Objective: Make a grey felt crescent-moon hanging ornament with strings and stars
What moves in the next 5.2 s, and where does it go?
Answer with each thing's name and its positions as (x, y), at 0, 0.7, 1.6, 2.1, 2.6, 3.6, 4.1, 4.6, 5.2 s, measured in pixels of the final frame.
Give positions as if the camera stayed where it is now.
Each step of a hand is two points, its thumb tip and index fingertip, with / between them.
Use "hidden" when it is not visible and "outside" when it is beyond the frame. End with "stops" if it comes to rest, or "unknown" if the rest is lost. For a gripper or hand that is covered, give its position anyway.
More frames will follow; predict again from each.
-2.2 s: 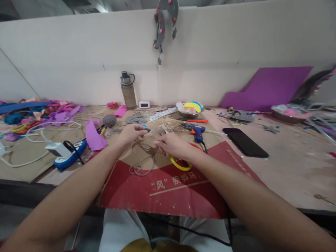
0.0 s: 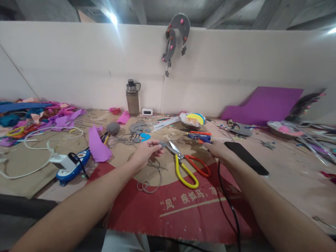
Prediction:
blue hot glue gun: (202, 139) (183, 135) (185, 135) (185, 132) (186, 134) (188, 135) (187, 136) (185, 136) (182, 139)
small grey felt star: (163, 144) (159, 141) (159, 140) (168, 143) (172, 145) (160, 139) (160, 140) (158, 136) (158, 135)
left hand: (163, 146)/(160, 145) (160, 142)/(156, 140) (159, 141)/(157, 136) (169, 146)/(165, 141) (170, 144)/(168, 145) (161, 141)/(159, 140) (156, 144)/(156, 144) (160, 136)/(156, 134) (159, 137)/(155, 134)
right hand: (202, 144)/(203, 145) (182, 143)/(179, 139) (184, 144)/(182, 140) (174, 142)/(180, 137) (175, 143)/(180, 137) (183, 143)/(183, 139) (183, 143)/(182, 141) (182, 145)/(180, 140) (179, 151)/(178, 140)

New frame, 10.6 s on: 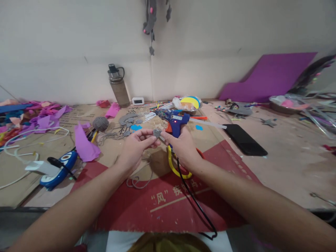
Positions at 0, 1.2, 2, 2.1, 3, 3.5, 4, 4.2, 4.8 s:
blue hot glue gun: (176, 121) hidden (167, 131) (167, 131) (167, 132) (167, 132) (181, 121) (189, 125) hidden
small grey felt star: (157, 133) (141, 127) (138, 126) (138, 126) (138, 125) (138, 125) (111, 110) (108, 114) (102, 115)
left hand: (157, 137)/(153, 133) (141, 128)/(138, 131) (141, 129)/(137, 132) (140, 129)/(137, 131) (137, 127)/(135, 130) (136, 127)/(135, 129) (110, 115)/(107, 116) (106, 118)/(103, 118) (101, 119)/(99, 123)

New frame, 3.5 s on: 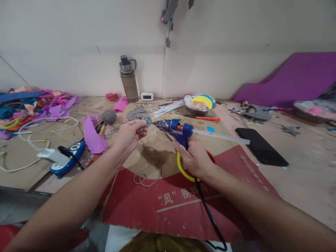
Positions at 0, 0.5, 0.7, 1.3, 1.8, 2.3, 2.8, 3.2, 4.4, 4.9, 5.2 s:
blue hot glue gun: (178, 130) (194, 120) (200, 125) hidden hidden hidden (204, 132) stops
small grey felt star: (149, 120) (122, 103) (118, 106) (112, 107) (111, 108) (111, 108) (109, 107) (111, 108) (134, 127) (133, 132) (135, 126)
short grey string with felt star: hidden hidden hidden (145, 119) (147, 118) (147, 125) (141, 118) (136, 128) (154, 126) (153, 134) (153, 135)
left hand: (146, 122)/(145, 124) (121, 108)/(117, 109) (116, 111)/(113, 111) (111, 111)/(108, 115) (112, 112)/(108, 115) (111, 111)/(109, 115) (109, 111)/(106, 115) (110, 111)/(107, 115) (132, 122)/(131, 127) (133, 130)/(130, 134) (134, 128)/(132, 128)
right hand: (173, 140)/(170, 129) (187, 127)/(186, 131) (198, 129)/(200, 134) (150, 116)/(149, 118) (149, 118)/(148, 118) (153, 115)/(153, 116) (144, 116)/(141, 114) (137, 130)/(136, 130) (159, 122)/(155, 125) (158, 136)/(154, 136) (151, 129)/(149, 130)

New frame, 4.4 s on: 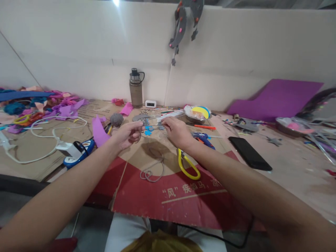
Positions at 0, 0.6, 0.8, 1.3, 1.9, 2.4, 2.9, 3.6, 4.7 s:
small grey felt star: (144, 127) (141, 133) (144, 127) (152, 128) (156, 128) (151, 135) (149, 135) (152, 132) (156, 136)
short grey string with felt star: (161, 128) (157, 136) (159, 136) (159, 136) (159, 136) (159, 136) (159, 136) (159, 136) hidden
left hand: (143, 124)/(142, 127) (141, 131)/(137, 135) (142, 129)/(140, 129) (149, 128)/(149, 127) (146, 139)/(146, 138) (143, 138)/(143, 139) (145, 140)/(145, 140) (141, 135)/(141, 136) (146, 136)/(145, 138)
right hand: (165, 126)/(161, 127) (162, 138)/(159, 139) (157, 131)/(155, 132) (154, 131)/(158, 135) (160, 130)/(163, 130) (153, 136)/(154, 136) (151, 137)/(154, 135) (153, 133)/(155, 134) (159, 139)/(160, 141)

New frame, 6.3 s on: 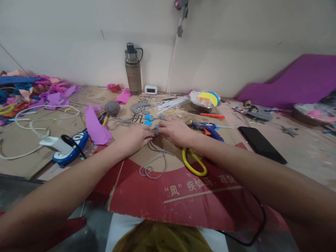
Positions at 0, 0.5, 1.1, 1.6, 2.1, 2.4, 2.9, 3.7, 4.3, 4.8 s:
short grey string with felt star: hidden (159, 128) (159, 125) (160, 125) (160, 129) (161, 129) (161, 129) (167, 132) (166, 134) (168, 134)
left hand: (151, 138)/(154, 139) (153, 137)/(155, 139) (148, 128)/(150, 127) (150, 126)/(149, 128) (150, 130)/(150, 131) (149, 128)/(148, 130) (150, 129)/(149, 129) (150, 131)/(150, 131) stops
right hand: (161, 134)/(161, 135) (161, 124)/(157, 121) (160, 129)/(153, 124) (162, 123)/(158, 123) (166, 127)/(163, 131) (166, 129)/(163, 129) (172, 132)/(167, 130) unknown

